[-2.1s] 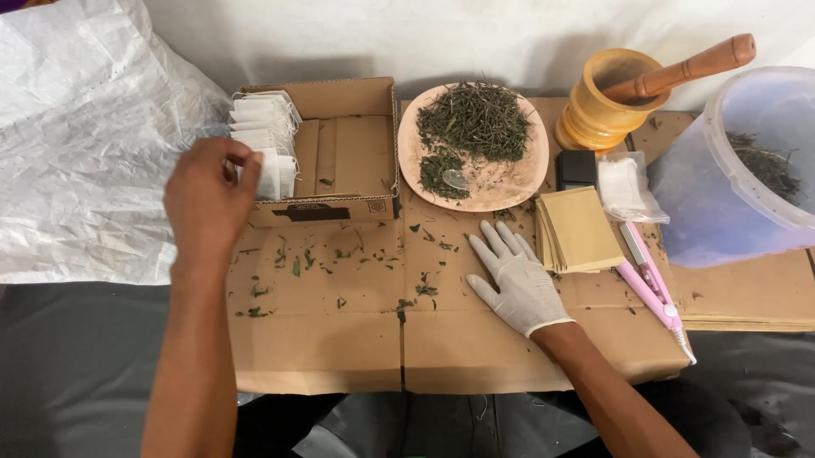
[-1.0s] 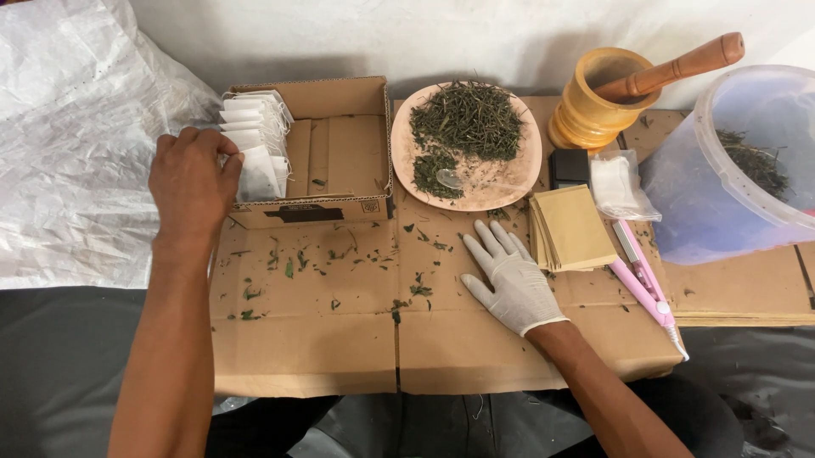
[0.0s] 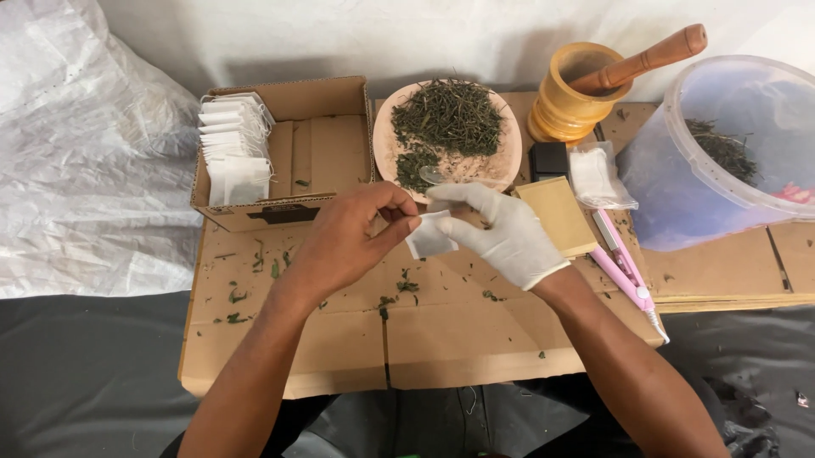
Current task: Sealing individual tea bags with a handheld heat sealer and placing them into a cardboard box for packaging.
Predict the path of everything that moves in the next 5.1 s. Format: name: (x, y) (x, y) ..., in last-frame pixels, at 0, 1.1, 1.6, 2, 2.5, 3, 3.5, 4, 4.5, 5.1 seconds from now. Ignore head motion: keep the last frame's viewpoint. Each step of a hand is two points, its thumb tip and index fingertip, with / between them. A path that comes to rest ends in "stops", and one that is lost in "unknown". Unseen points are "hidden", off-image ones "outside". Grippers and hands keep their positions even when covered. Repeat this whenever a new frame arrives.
white tea bag: (430, 235) (412, 232) (416, 230) (445, 244) (456, 261) (460, 267) stops
pink handheld heat sealer: (621, 265) (620, 251) (667, 247) (542, 251) (495, 256) (494, 255) (492, 262) (490, 266) (488, 263) (485, 260)
left hand: (415, 219)/(416, 213) (395, 231)/(393, 214) (393, 230)/(391, 203) (419, 245)/(421, 218) (434, 258)/(436, 224) (436, 262)/(440, 228) (429, 261)/(439, 233) (428, 250)/(442, 234) (434, 266)/(443, 234) (446, 269)/(446, 262)
right hand: (435, 224)/(434, 190) (592, 276)/(635, 240) (655, 272)/(673, 237) (543, 281)/(523, 225) (486, 283)/(484, 238) (486, 275)/(482, 241) (492, 281)/(488, 249) (490, 282)/(485, 254) (488, 280)/(485, 252) (485, 279)/(479, 249)

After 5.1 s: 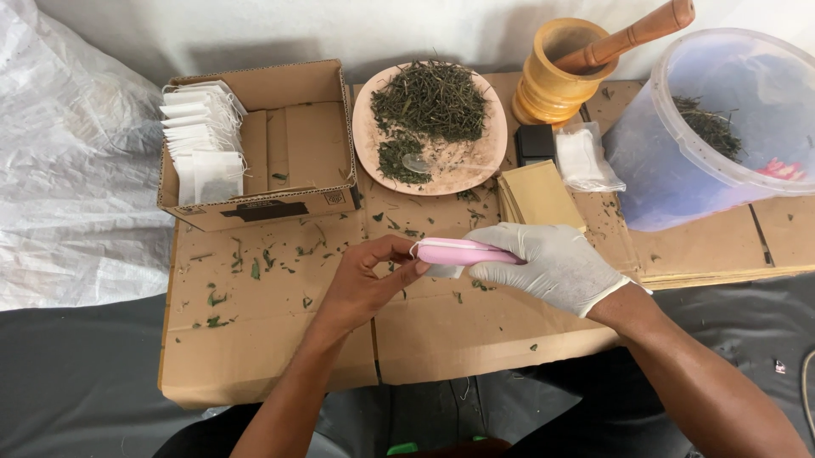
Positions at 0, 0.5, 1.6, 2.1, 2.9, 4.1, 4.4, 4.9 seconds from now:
white tea bag: (442, 266) (443, 268) (429, 245) (419, 238) stops
pink handheld heat sealer: (471, 253) (472, 254) (454, 229) (444, 219) (441, 219) stops
left hand: (431, 264)/(431, 256) (425, 262)/(429, 258) (414, 234)/(419, 230) (407, 226)/(411, 229) stops
right hand: (472, 272)/(465, 241) (473, 274)/(466, 242) (451, 243)/(451, 223) (436, 232)/(442, 213) stops

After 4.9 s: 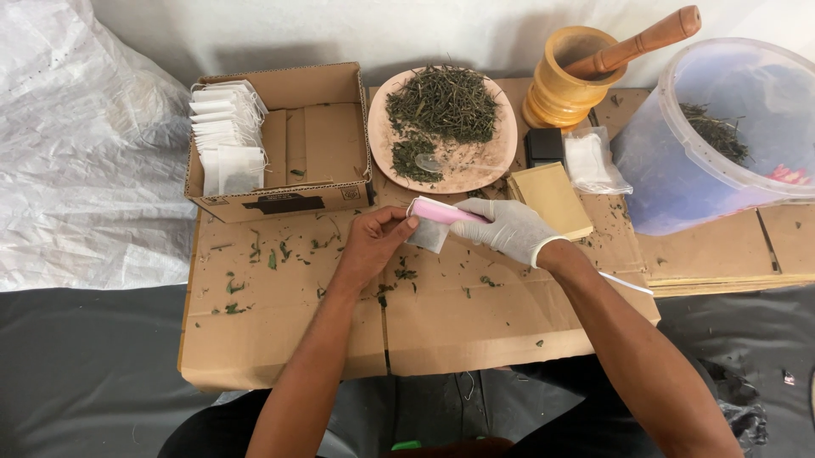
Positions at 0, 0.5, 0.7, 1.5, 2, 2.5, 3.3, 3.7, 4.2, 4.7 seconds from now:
white tea bag: (429, 232) (428, 224) (429, 225) (429, 225) (429, 224) (429, 224) (429, 225) (445, 234) (460, 243) (455, 252)
pink handheld heat sealer: (453, 215) (505, 201) (579, 184) (625, 227) (618, 227) hidden hidden (619, 240) stops
brown kraft paper sachet: (554, 200) (554, 200) (554, 200) (554, 200) (554, 200) (554, 200) (558, 189) (547, 169) (444, 248) (440, 250)
left hand: (417, 217)/(422, 218) (414, 219)/(418, 216) (415, 218)/(420, 217) (416, 218)/(422, 216) (415, 217)/(419, 216) (414, 218)/(418, 217) (416, 219)/(419, 217) (432, 228)/(441, 225) (443, 232)/(451, 231) (443, 235)/(446, 231)
right hand: (447, 226)/(451, 212) (492, 220)/(494, 185) (561, 207)/(570, 173) (604, 246)/(629, 232) (592, 247)/(620, 217) (562, 249)/(558, 213) (578, 214)/(568, 205) (570, 165)/(573, 146) (466, 222)/(460, 199) (467, 238)/(441, 216)

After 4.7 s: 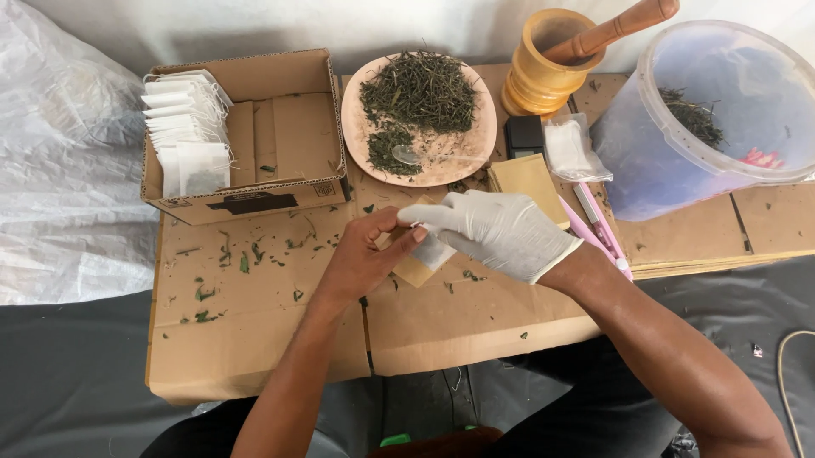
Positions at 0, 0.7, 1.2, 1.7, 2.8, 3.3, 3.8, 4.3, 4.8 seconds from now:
white tea bag: (434, 249) (432, 238) (428, 238) (429, 233) (443, 258) (447, 259) (453, 261) (459, 259) (471, 267)
brown kraft paper sachet: (414, 254) (412, 248) (408, 243) (407, 248) (415, 235) (412, 228) (424, 245) (427, 237) (426, 260)
left hand: (421, 232)/(424, 227) (427, 244)/(421, 229) (425, 242)/(422, 231) (424, 240)/(418, 230) (401, 235)/(430, 188) (432, 221)/(427, 195) (425, 216)/(436, 191) (431, 224)/(441, 214) (441, 231)/(426, 229)
right hand: (446, 234)/(419, 212) (445, 232)/(443, 217) (439, 235)/(441, 219) (449, 215)/(435, 178) (432, 230)/(435, 223) (429, 238)/(439, 232) (435, 227)/(438, 239) (441, 229)/(443, 235) (447, 239)/(456, 238)

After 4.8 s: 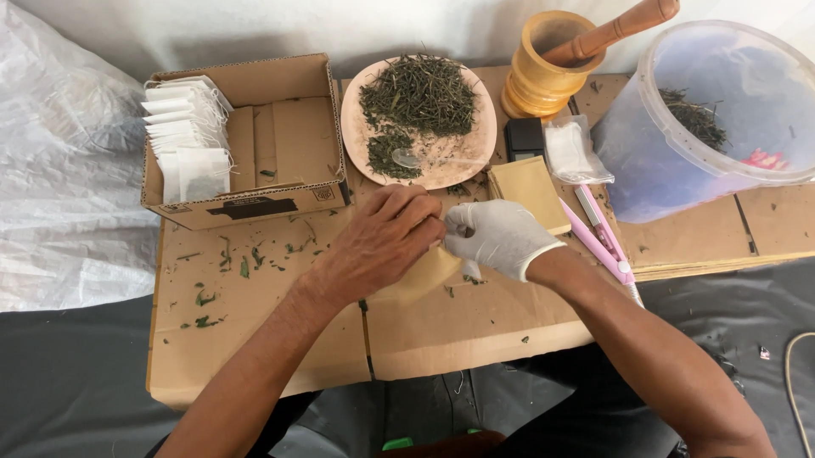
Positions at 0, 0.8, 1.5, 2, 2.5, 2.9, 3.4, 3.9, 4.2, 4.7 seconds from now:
white tea bag: (471, 270) (473, 267) (463, 281) (473, 265) (478, 210) (462, 212) (435, 201) (419, 197) hidden hidden
brown kraft paper sachet: (425, 265) (436, 252) (433, 255) (440, 248) (416, 236) (425, 239) (420, 232) (412, 220) stops
left hand: (440, 235)/(425, 233) (442, 254)/(446, 238) (451, 275)/(466, 219) (428, 276)/(458, 204) (423, 265)/(413, 185) (440, 267)/(422, 184) (440, 255)/(404, 172) (433, 238)/(390, 175) (430, 234)/(385, 178) (425, 229)/(385, 180)
right hand: (447, 242)/(456, 240) (455, 256)/(456, 250) (448, 263)/(461, 263) (459, 256)/(467, 258) (474, 205)/(472, 183) (457, 199)/(456, 182) (438, 207)/(436, 179) (423, 197)/(414, 189) (422, 201)/(417, 175) (416, 199)/(421, 194)

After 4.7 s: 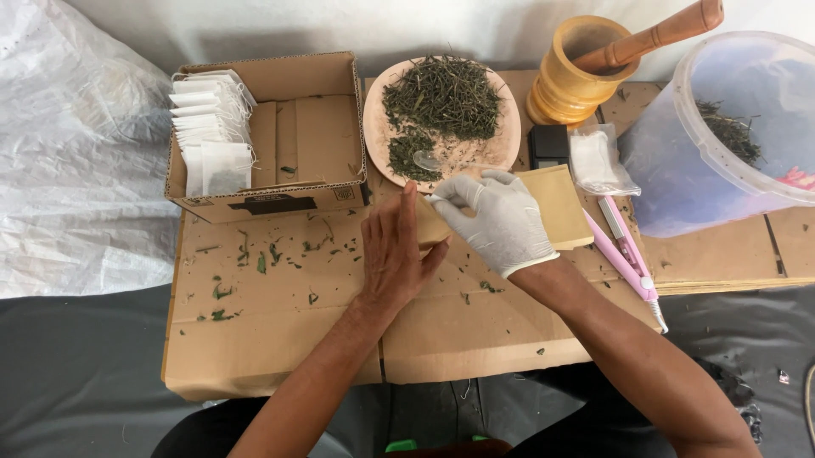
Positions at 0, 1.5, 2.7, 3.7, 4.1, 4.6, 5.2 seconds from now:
brown kraft paper sachet: (430, 223) (425, 218) (446, 233) (443, 259) (443, 262) (440, 267) (437, 240)
left hand: (447, 235)/(412, 185) (434, 234)/(399, 181) (443, 260)/(444, 232) (434, 234)/(439, 207) (429, 220)/(434, 212) (436, 221)/(440, 220) (434, 229)/(432, 224)
right hand: (440, 205)/(446, 200) (415, 232)/(398, 221) (472, 229)/(464, 218) (442, 227)/(448, 221) (456, 218)/(450, 208) (456, 223)/(460, 222) (581, 199)/(583, 177)

